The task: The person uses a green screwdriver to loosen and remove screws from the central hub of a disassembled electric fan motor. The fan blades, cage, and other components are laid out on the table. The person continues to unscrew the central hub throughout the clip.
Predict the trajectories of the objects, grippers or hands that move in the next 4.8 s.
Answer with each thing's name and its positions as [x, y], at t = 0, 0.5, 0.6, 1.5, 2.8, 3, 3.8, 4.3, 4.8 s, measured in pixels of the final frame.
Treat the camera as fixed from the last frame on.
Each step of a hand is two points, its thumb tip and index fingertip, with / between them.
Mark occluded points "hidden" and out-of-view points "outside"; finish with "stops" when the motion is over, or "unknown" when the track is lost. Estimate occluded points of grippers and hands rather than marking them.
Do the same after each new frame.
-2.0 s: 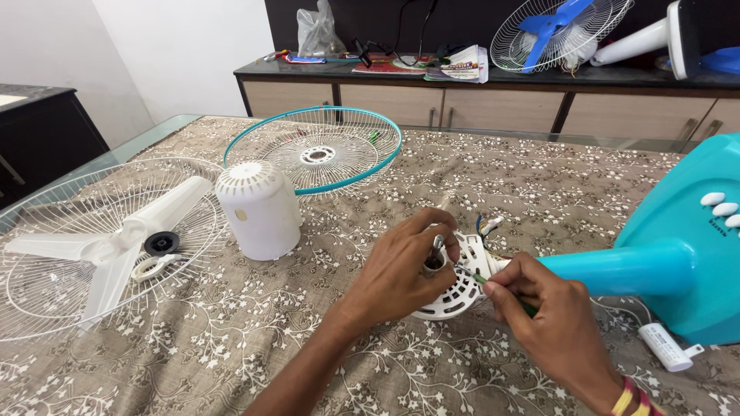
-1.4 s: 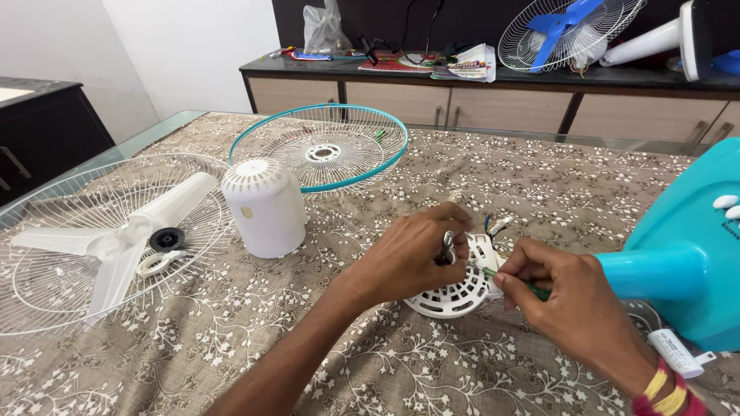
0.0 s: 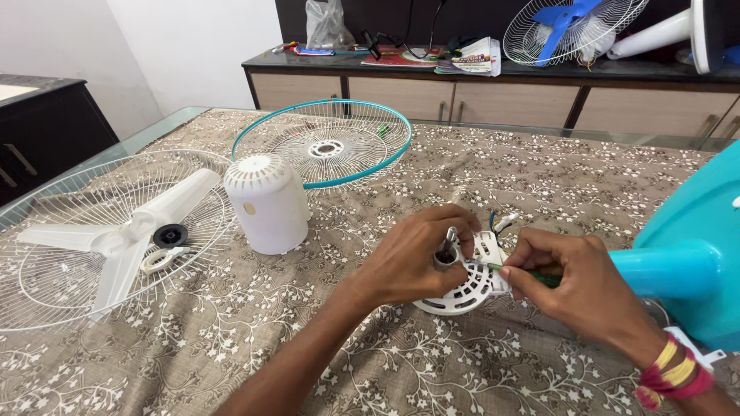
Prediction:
green screwdriver: [532, 276] [533, 279] [532, 280] [526, 277] [532, 248] [514, 242] [495, 233] [484, 228] [472, 194]
fan motor with white hub on teal stand: [458, 274] [459, 273] [458, 274] [460, 272] [463, 264] [462, 258] stops
left hand: [454, 271]/[462, 259] [461, 261]/[463, 252] [463, 261]/[467, 251] [478, 256]/[456, 252] [478, 310]/[467, 248] [473, 296]/[466, 239] [471, 295]/[457, 236] [469, 294]/[456, 238] [469, 294]/[450, 239]
right hand: [502, 271]/[517, 272] [500, 275]/[513, 268] [500, 277]/[515, 270] [503, 268]/[517, 280] [504, 254]/[510, 239] [503, 249]/[503, 230] [503, 243]/[466, 221] [490, 233]/[474, 206] [449, 209]/[461, 195]

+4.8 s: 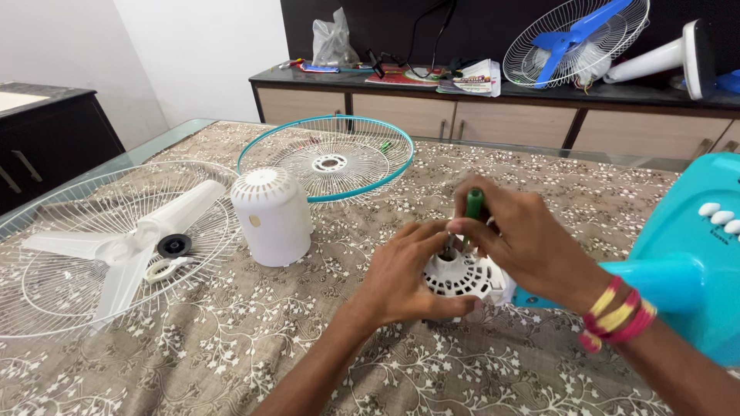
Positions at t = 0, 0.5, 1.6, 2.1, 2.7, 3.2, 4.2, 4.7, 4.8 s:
green screwdriver: [473, 210] [504, 214] [496, 226] [494, 227] [492, 227] [489, 222] [498, 223] stops
left hand: [468, 308]/[450, 253] [472, 311]/[459, 254] [464, 278]/[463, 255] [464, 277]/[465, 250] [465, 280]/[465, 253] [464, 280]/[467, 247] [466, 276]/[465, 248] [466, 277]/[466, 251] [465, 277]/[465, 255]
right hand: [450, 224]/[462, 211] [499, 200]/[501, 166] [495, 231]/[479, 177] [497, 231]/[480, 173] [501, 231]/[484, 162] [489, 231]/[482, 173] [487, 224]/[498, 178] [494, 220]/[502, 185] [497, 219]/[500, 181]

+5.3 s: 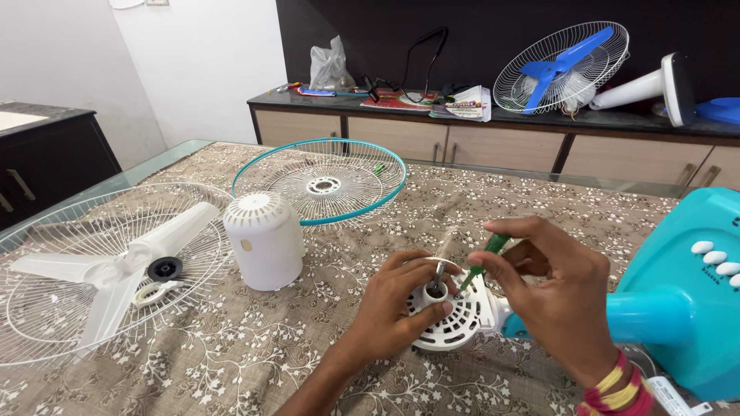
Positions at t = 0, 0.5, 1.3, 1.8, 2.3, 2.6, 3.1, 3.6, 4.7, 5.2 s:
right hand: [476, 256]/[488, 225] [476, 257]/[493, 238] [475, 261]/[494, 246] [467, 260]/[467, 227] [471, 259]/[457, 220] [460, 267]/[458, 217] [462, 265]/[460, 217] [470, 263]/[461, 214] [497, 389]/[484, 354] [459, 412]/[451, 392]

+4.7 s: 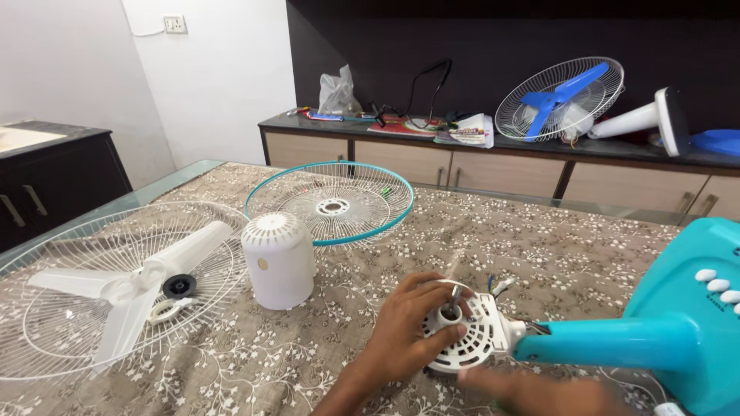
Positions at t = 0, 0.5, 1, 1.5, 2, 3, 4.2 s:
green screwdriver: hidden hidden hidden [560, 339] [567, 324] [582, 290] [506, 286]
fan motor with white hub on teal stand: [459, 330] [459, 329] [460, 334] [458, 336] [449, 310] [451, 307] [454, 322]
left hand: [462, 331]/[464, 304] [464, 333]/[467, 296] [465, 338]/[468, 297] [461, 384]/[457, 300] [449, 322]/[416, 266] [457, 329]/[417, 273] [469, 370]/[428, 285]
right hand: [508, 414]/[495, 377] outside outside [526, 344]/[527, 304] [519, 351]/[517, 294] [585, 266]/[559, 250] [509, 272]/[504, 242]

